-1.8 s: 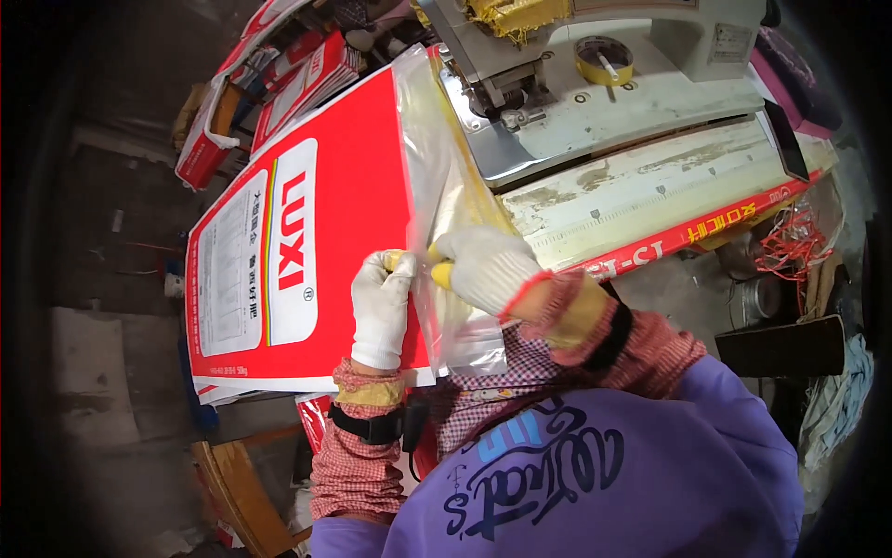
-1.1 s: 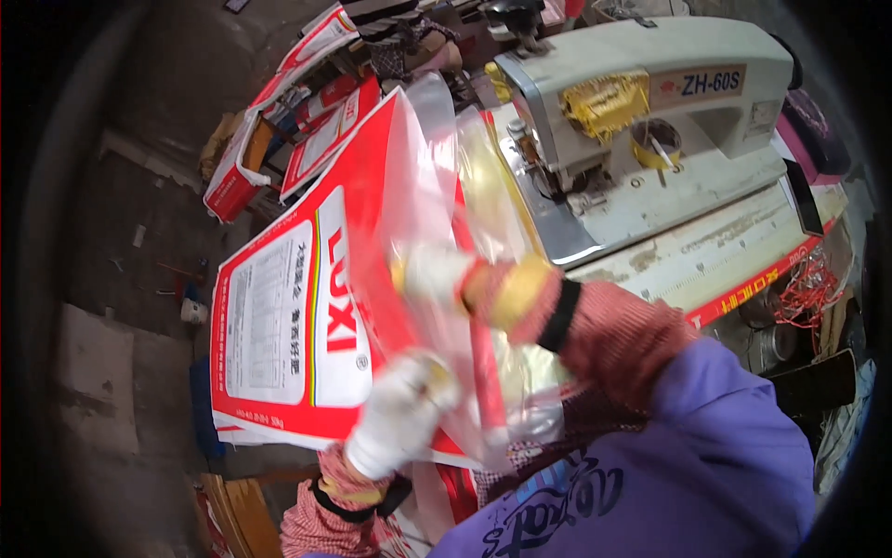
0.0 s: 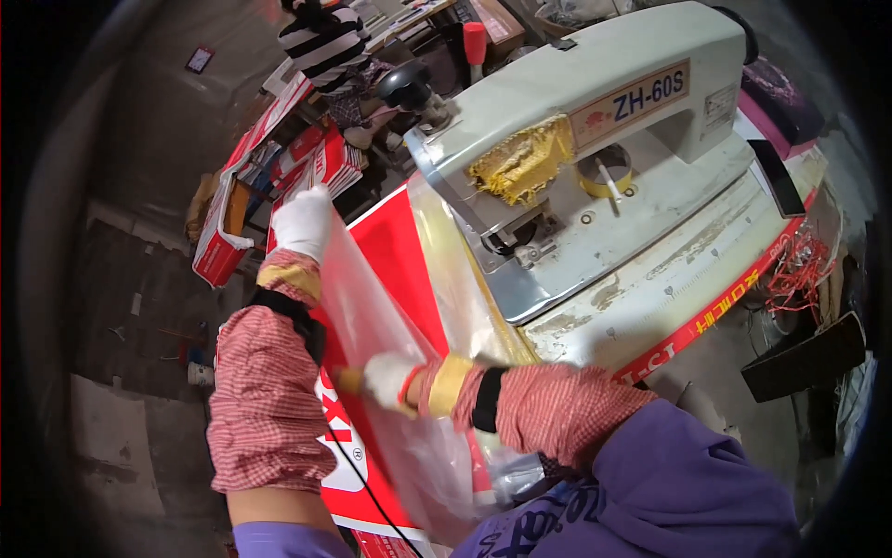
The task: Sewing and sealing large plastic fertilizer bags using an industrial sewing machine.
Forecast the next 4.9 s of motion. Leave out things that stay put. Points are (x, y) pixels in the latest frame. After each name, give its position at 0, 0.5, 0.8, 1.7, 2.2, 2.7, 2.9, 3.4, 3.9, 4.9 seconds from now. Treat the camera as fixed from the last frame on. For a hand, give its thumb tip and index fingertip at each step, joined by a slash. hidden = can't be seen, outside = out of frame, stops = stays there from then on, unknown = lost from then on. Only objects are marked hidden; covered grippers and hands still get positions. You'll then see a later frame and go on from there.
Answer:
red and white LUXI fertilizer bag: (355, 405) (360, 418) (382, 440) (472, 423) (465, 422) (409, 366) (491, 399) (444, 336) (436, 367) (384, 328)
left hand: (319, 203)/(318, 202) (227, 135)/(214, 148) (254, 131)/(239, 145) (457, 232)/(459, 221) (478, 241)/(475, 238) (384, 174)/(380, 158) (534, 314)/(538, 285) (498, 435)/(444, 418) (539, 545)/(535, 534) (568, 498)/(563, 490)
right hand: (382, 407)/(384, 401) (497, 406)/(492, 388) (535, 383)/(541, 311) (640, 433)/(626, 425) (630, 441)/(641, 438) (525, 280)/(525, 268) (516, 288)/(514, 285) (515, 289)/(511, 285) (544, 365)/(544, 341) (466, 332)/(468, 322)

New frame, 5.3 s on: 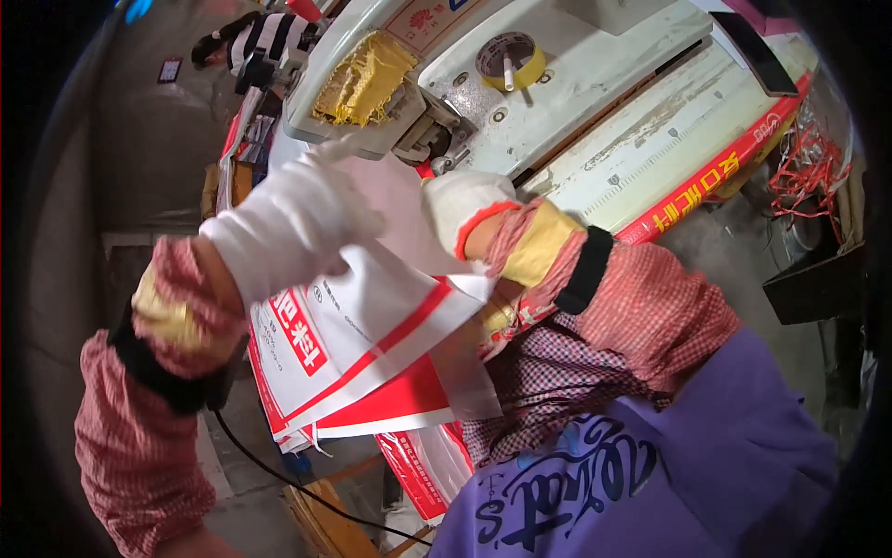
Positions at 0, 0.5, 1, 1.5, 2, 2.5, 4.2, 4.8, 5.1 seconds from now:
red and white LUXI fertilizer bag: (369, 307) (326, 276) (323, 305) (323, 322) (317, 338) (299, 375) (297, 483) (411, 492) (420, 465)
left hand: (349, 276)/(378, 240) (446, 289)/(453, 277) (475, 315)/(471, 304) (494, 329)/(480, 324) (503, 344)/(497, 344) (475, 453)/(470, 448) (359, 514)/(367, 497) (525, 526)/(531, 534) (515, 525)/(514, 527)
right hand: (446, 212)/(454, 210) (455, 212)/(454, 192) (485, 246)/(478, 212) (501, 298)/(494, 244) (486, 283)/(499, 244) (485, 281)/(487, 267) (405, 361)/(389, 339) (422, 417)/(429, 405) (423, 413)/(433, 403)

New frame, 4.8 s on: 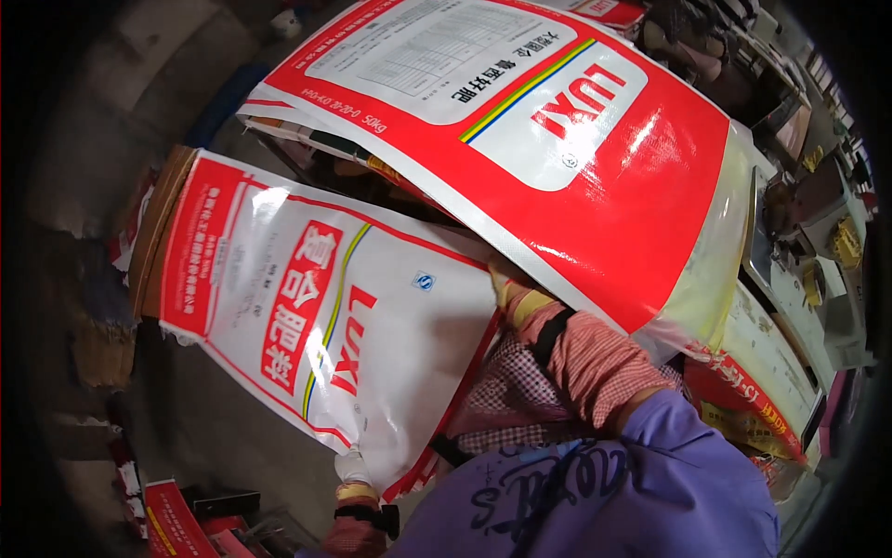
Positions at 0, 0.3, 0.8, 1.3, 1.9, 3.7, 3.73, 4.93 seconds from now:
red and white LUXI fertilizer bag: (334, 314) (383, 307) (530, 373) stops
red and white LUXI fertilizer bag: (557, 133) (557, 133) (557, 133) (573, 114) (574, 104) (568, 141) (567, 144) (591, 269)
left hand: (353, 442)/(346, 452) (345, 431)/(337, 429) (527, 267)/(516, 267) (705, 239)/(692, 245) (643, 307)/(647, 301) unknown
right hand: (457, 270)/(468, 266) (510, 283)/(506, 282) (666, 322)/(650, 312) (661, 277)/(642, 273) (711, 167)/(698, 157) (759, 296)/(771, 275) (754, 298)/(765, 276) (703, 434)/(707, 419)

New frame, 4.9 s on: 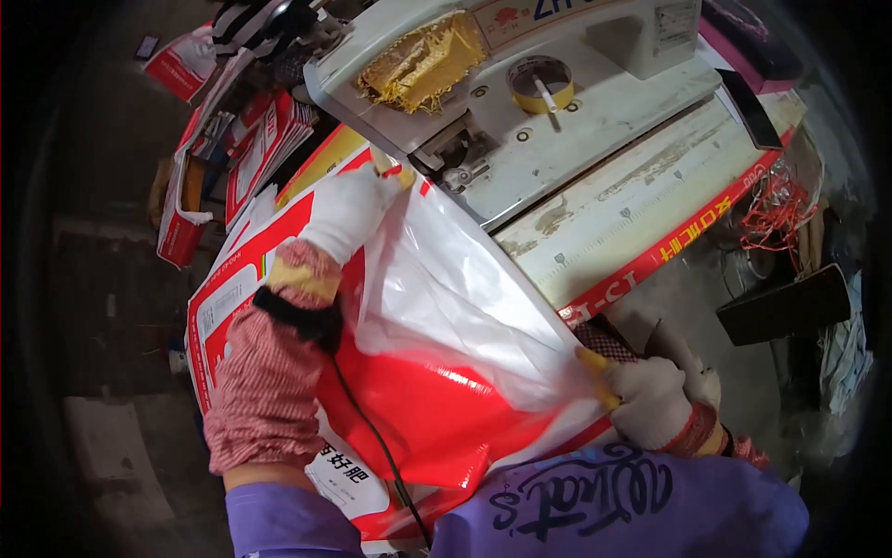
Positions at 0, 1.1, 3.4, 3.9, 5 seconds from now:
red and white LUXI fertilizer bag: (411, 384) (364, 356) (329, 325) (346, 347) (324, 304)
left hand: (385, 193)/(396, 180) (498, 368)/(485, 311) (520, 499)/(513, 491) (521, 506)/(525, 492) (455, 517)/(427, 497)
right hand: (608, 388)/(598, 373) (436, 218)/(432, 207) (457, 384)/(462, 376) (469, 241)/(470, 225) (427, 270)/(434, 266)

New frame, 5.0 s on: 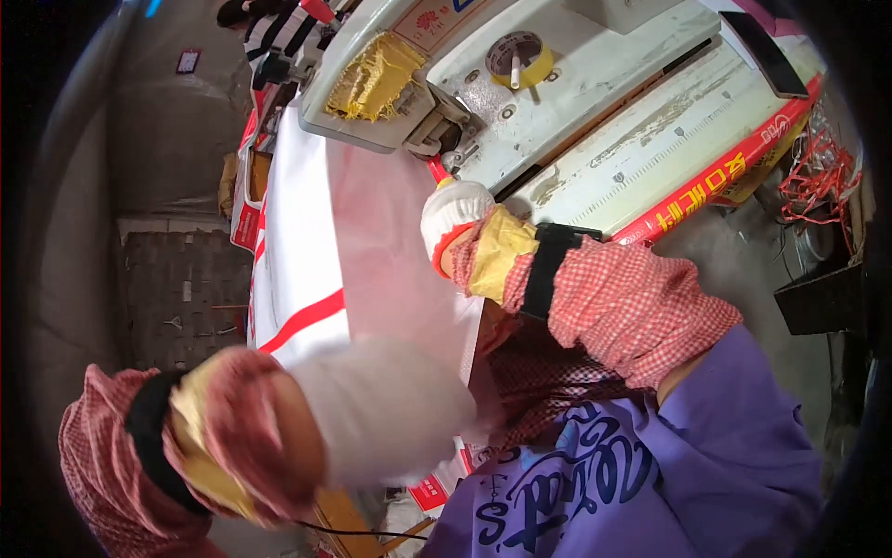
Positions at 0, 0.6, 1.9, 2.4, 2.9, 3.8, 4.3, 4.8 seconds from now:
red and white LUXI fertilizer bag: (341, 265) (361, 292) (336, 307) (308, 268) (256, 217) (308, 394) (301, 537) (434, 494)
left hand: (407, 442)/(390, 420) (472, 456)/(449, 442) (539, 437)/(540, 431) (403, 338)/(413, 331) (405, 188)/(404, 185) (370, 445)/(377, 432) (375, 555)/(373, 549) (552, 519)/(555, 521)
right hand: (447, 238)/(454, 235) (455, 215)/(462, 216) (451, 235)/(454, 232) (469, 236)/(477, 229) (412, 228)/(415, 201) (451, 459)/(445, 442) (361, 397)/(360, 372) (457, 364)/(457, 356)

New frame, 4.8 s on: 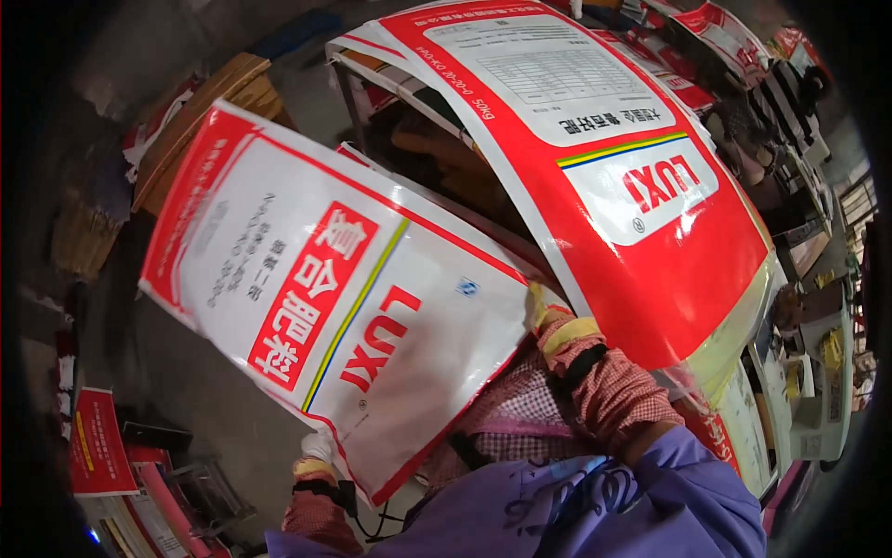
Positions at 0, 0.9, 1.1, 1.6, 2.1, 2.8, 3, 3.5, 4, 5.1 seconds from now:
red and white LUXI fertilizer bag: (334, 293) (677, 411) (677, 411) (677, 411) (677, 411) (677, 411) (677, 411) (677, 411) (677, 411) hidden
red and white LUXI fertilizer bag: (613, 174) (684, 222) (697, 227) (695, 204) (693, 193) (625, 213) (640, 195) (695, 220) (720, 221) (710, 338)
left hand: (328, 426)/(325, 429) (410, 193)/(409, 180) (658, 302)/(653, 269) (729, 217)/(726, 213) (683, 388)/(683, 395) (780, 236)/(782, 233) (822, 199)/(821, 191) unknown
right hand: (540, 285)/(543, 281) (703, 384)/(685, 379) (704, 368)/(694, 371) (724, 355)/(726, 345) (729, 243)/(734, 235) (676, 257)/(669, 255) (618, 247)/(611, 238) (760, 391)/(766, 384) (742, 366)/(735, 362) (672, 483)/(672, 474)

